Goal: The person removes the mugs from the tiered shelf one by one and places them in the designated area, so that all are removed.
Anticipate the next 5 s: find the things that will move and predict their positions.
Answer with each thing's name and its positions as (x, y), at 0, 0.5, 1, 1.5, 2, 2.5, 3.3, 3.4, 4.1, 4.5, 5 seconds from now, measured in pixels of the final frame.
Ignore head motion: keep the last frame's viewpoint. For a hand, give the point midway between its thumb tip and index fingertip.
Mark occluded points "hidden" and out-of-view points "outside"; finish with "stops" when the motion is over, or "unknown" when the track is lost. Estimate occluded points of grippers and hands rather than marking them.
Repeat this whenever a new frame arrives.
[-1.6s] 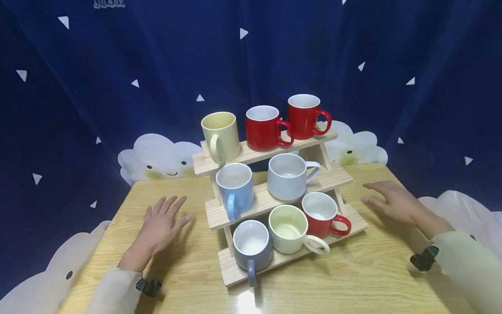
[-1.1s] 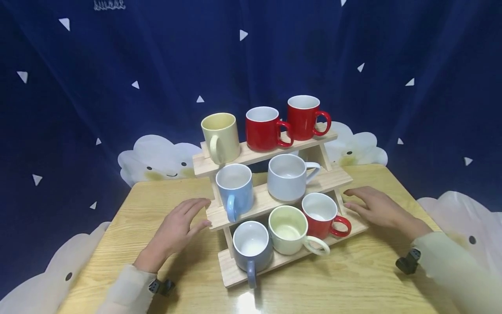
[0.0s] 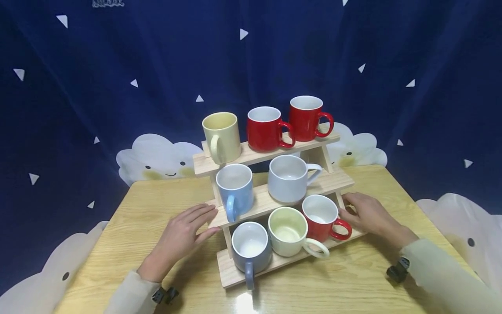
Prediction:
wooden tiered shelf: (276, 200) (286, 198) (296, 193) (303, 187) (307, 182) stops
left hand: (219, 220) (224, 211) (231, 200) (240, 193) (245, 187) (244, 187) (245, 187) (245, 188) (240, 194) (240, 191) (241, 167)
right hand: (341, 207) (349, 214) (357, 217) (362, 211) (364, 204) (363, 201) (367, 200) (367, 202) (373, 195) (366, 180) (357, 180)

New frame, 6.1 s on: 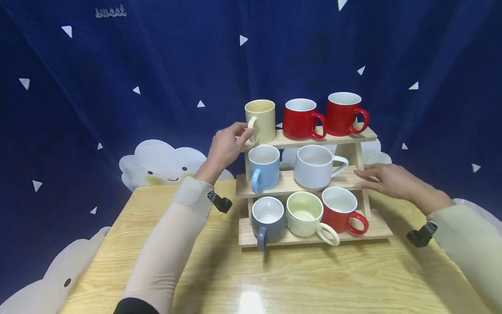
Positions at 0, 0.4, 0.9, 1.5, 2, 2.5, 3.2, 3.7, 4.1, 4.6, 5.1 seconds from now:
yellow mug: (260, 121) (261, 121) (261, 121) (260, 123) (256, 121) (227, 115) (204, 133) (208, 157) (211, 173) (217, 181) (224, 183)
left hand: (253, 128) (256, 128) (253, 126) (247, 124) (240, 122) (214, 122) (193, 141) (199, 166) (204, 181) (209, 189) (217, 190)

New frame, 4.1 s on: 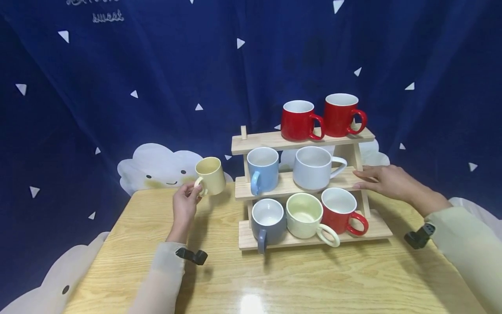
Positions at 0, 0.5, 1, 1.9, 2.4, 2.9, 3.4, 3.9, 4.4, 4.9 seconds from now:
yellow mug: (210, 176) (216, 184) (224, 185) stops
left hand: (203, 184) (209, 192) (216, 193) (220, 194) (214, 186) (220, 170) (243, 153) (271, 142) (301, 136) (317, 130)

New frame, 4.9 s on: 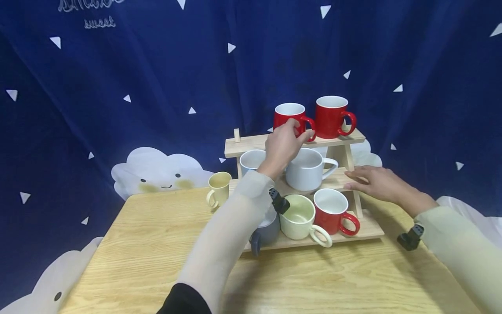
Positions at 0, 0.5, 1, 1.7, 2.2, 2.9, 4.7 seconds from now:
red mug with white inside: (290, 121) (290, 121) (290, 121) (287, 122) (284, 123) (281, 125) (225, 121)
left hand: (308, 132) (315, 127) (312, 124) (299, 127) (287, 126) (274, 130) (207, 126)

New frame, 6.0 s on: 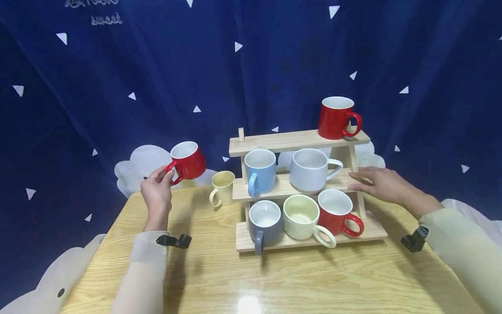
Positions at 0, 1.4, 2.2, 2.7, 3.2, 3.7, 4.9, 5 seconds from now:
red mug with white inside: (188, 160) (197, 188) (201, 193) stops
left hand: (174, 167) (188, 196) (193, 202) (193, 203) (195, 204) (191, 203) (204, 177) (207, 174)

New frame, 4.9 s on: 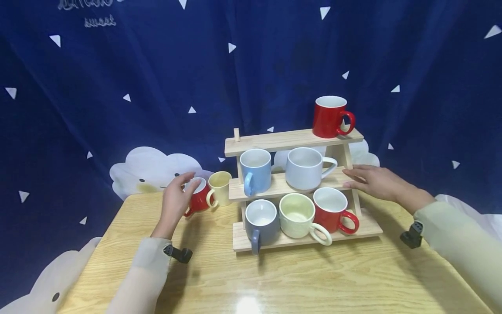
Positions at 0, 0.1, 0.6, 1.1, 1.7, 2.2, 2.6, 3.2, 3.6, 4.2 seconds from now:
left hand: (200, 177) (203, 174) (232, 152) (263, 140) (292, 130) (318, 125) (335, 126) (350, 122) (350, 115) (354, 117)

